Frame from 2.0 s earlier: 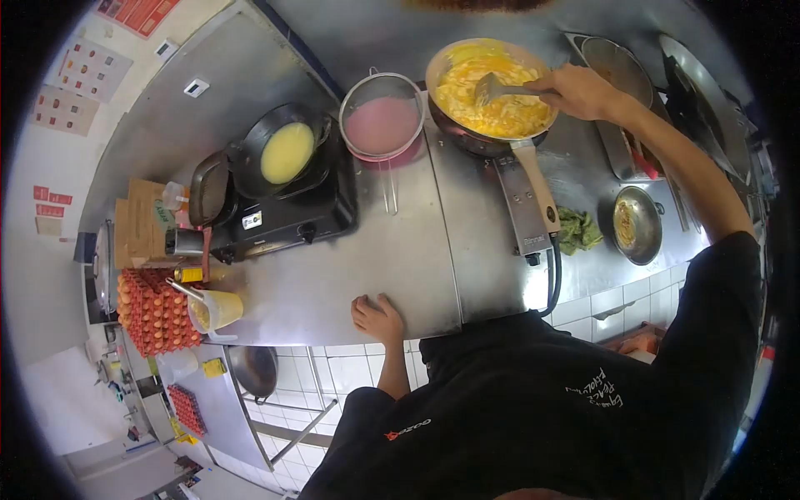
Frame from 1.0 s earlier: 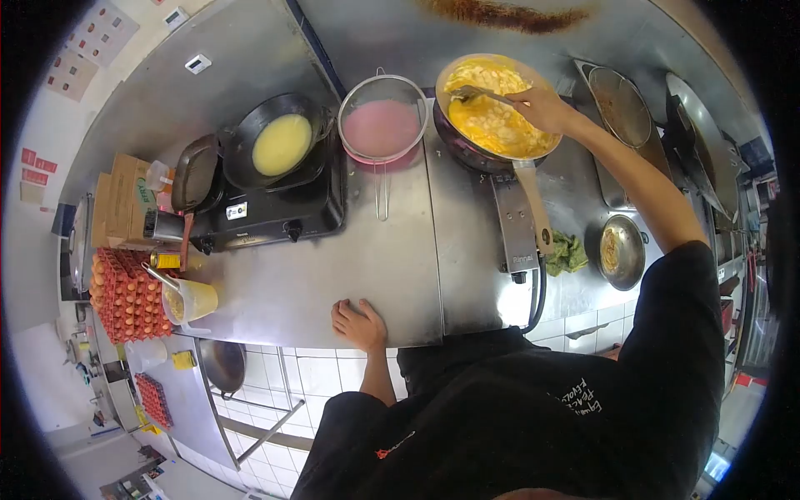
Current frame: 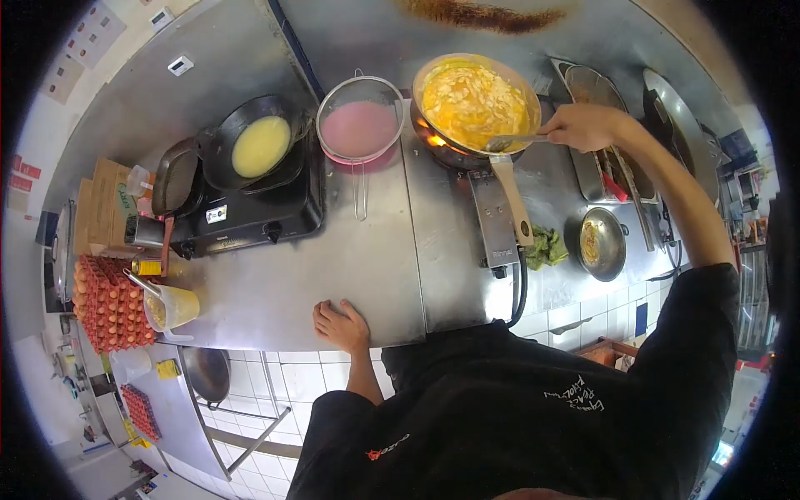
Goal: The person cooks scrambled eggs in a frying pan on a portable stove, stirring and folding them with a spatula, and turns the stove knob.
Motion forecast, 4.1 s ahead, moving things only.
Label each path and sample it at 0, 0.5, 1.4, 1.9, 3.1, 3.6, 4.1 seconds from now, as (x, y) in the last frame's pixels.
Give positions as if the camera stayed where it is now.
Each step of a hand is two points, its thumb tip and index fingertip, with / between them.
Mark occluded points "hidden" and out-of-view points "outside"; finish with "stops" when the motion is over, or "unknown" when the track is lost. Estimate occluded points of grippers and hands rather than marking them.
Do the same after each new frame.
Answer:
grey slotted spatula: (518, 139) (475, 96) (525, 125) (535, 98) (543, 106) (481, 122) (471, 87)
right hand: (559, 141)/(549, 139) (505, 105)/(498, 107) (561, 127)/(550, 125) (565, 115)/(561, 109) (572, 102)/(558, 94) (513, 129)/(517, 142) (498, 107)/(497, 106)

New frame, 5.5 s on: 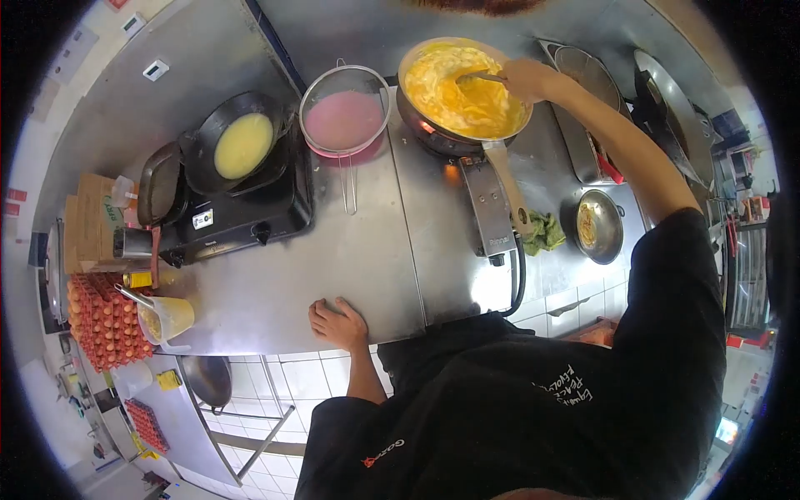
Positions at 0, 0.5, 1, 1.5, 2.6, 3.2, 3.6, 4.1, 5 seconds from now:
grey slotted spatula: (481, 76) (482, 103) (503, 116) (448, 84) (523, 119) (502, 63) (450, 71) (524, 82) (452, 90)
right hand: (509, 82)/(508, 82) (512, 102)/(508, 106) (548, 114)/(535, 113) (473, 96)/(464, 98) (555, 113)/(552, 115) (536, 78)/(532, 72) (486, 77)/(472, 75) (557, 88)/(533, 78) (480, 100)/(468, 99)

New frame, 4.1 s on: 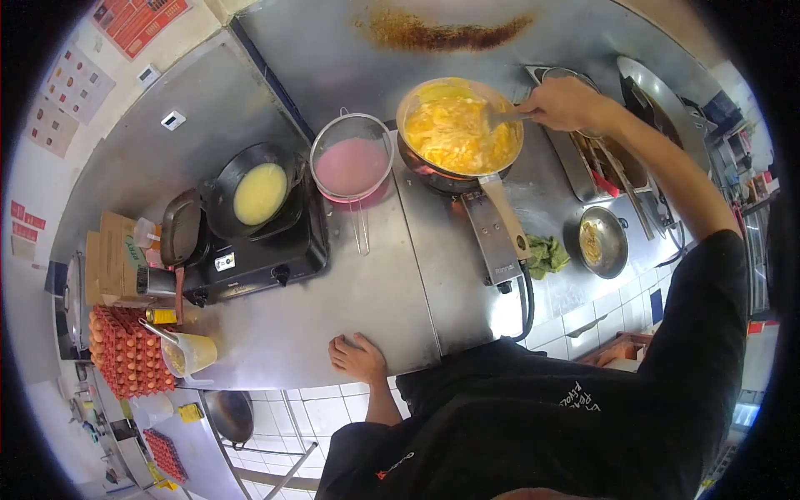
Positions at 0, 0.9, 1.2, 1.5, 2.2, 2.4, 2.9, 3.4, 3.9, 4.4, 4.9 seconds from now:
grey slotted spatula: (508, 116) (445, 132) (452, 114) (483, 130) (496, 156) (483, 140) (447, 115) (490, 149) (481, 154) (442, 118) (473, 129)
right hand: (538, 116)/(516, 111) (470, 139)/(461, 138) (480, 129)/(460, 120) (512, 131)/(504, 135) (526, 153)/(519, 154) (515, 143)/(512, 142) (478, 122)/(476, 122) (520, 143)/(522, 148) (516, 152)/(507, 156) (462, 125)/(467, 136) (503, 129)/(494, 132)

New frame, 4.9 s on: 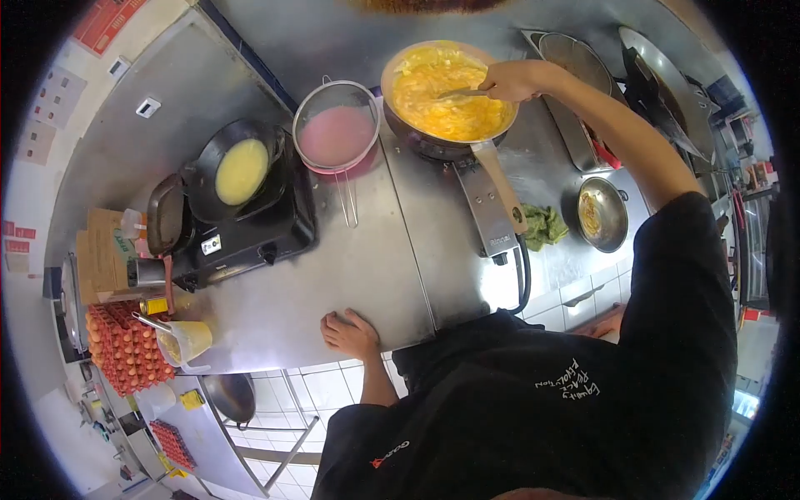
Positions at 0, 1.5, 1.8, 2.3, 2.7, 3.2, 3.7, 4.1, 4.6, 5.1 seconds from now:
grey slotted spatula: (465, 94) (456, 59) (432, 86) (502, 84) (463, 117) (434, 81) (480, 105) (499, 118) (477, 86) (450, 96)
right hand: (498, 94)/(487, 97) (489, 62)/(463, 61) (470, 79)/(445, 84) (531, 85)/(514, 78) (498, 115)/(491, 120) (457, 88)/(452, 86) (503, 97)/(502, 101) (536, 105)/(532, 105) (505, 87)/(506, 86) (479, 94)/(474, 96)

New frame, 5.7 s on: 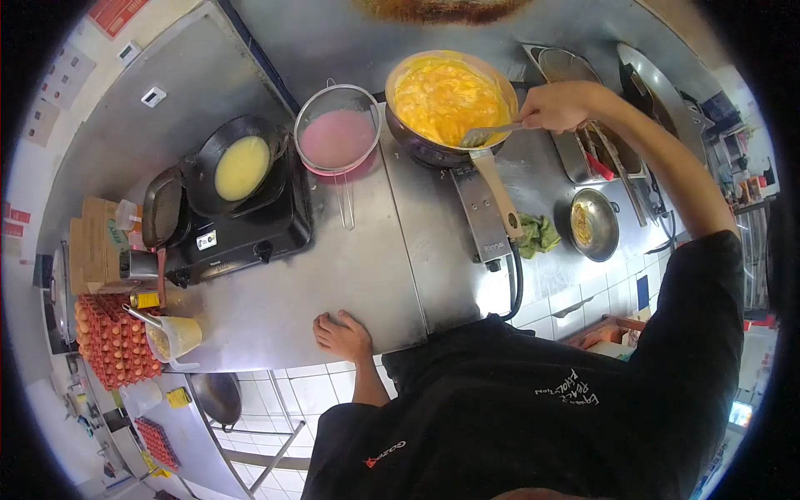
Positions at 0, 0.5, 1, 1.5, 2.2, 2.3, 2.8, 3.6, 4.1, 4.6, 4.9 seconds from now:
grey slotted spatula: (494, 130) (462, 95) (442, 103) (489, 112) (431, 94) (430, 86) (468, 110) (504, 97) (450, 67) (446, 107) (494, 98)
right hand: (534, 125)/(525, 125) (490, 99)/(496, 100) (472, 105)/(473, 107) (525, 109)/(524, 114) (446, 97)/(458, 111) (452, 98)/(453, 105) (498, 107)/(495, 111) (540, 98)/(532, 98) (482, 65)/(458, 65) (491, 100)/(462, 101) (524, 98)/(510, 88)

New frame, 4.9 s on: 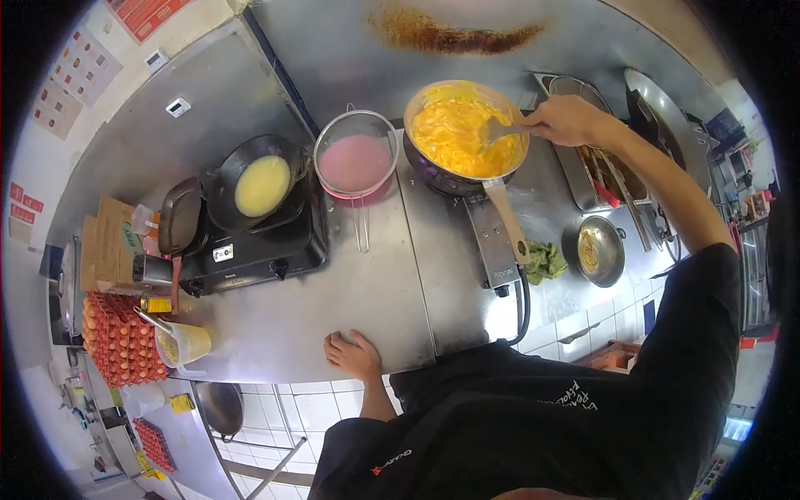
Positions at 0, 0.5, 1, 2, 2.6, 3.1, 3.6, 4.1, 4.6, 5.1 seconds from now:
grey slotted spatula: (506, 130) (460, 150) (457, 123) (471, 152) (477, 122) (504, 140) (448, 142) (454, 113) (499, 130) (521, 130)
left hand: (352, 333)/(336, 334) (381, 306)/(365, 289) outside/(635, 498) (350, 339)/(329, 335) stops
right hand: (535, 130)/(522, 121) (492, 153)/(488, 155) (485, 133)/(480, 129) (497, 156)/(497, 156) (503, 129)/(499, 129) (539, 138)/(531, 139) (470, 148)/(467, 152) (481, 128)/(480, 127) (529, 127)/(524, 130) (545, 132)/(543, 130)

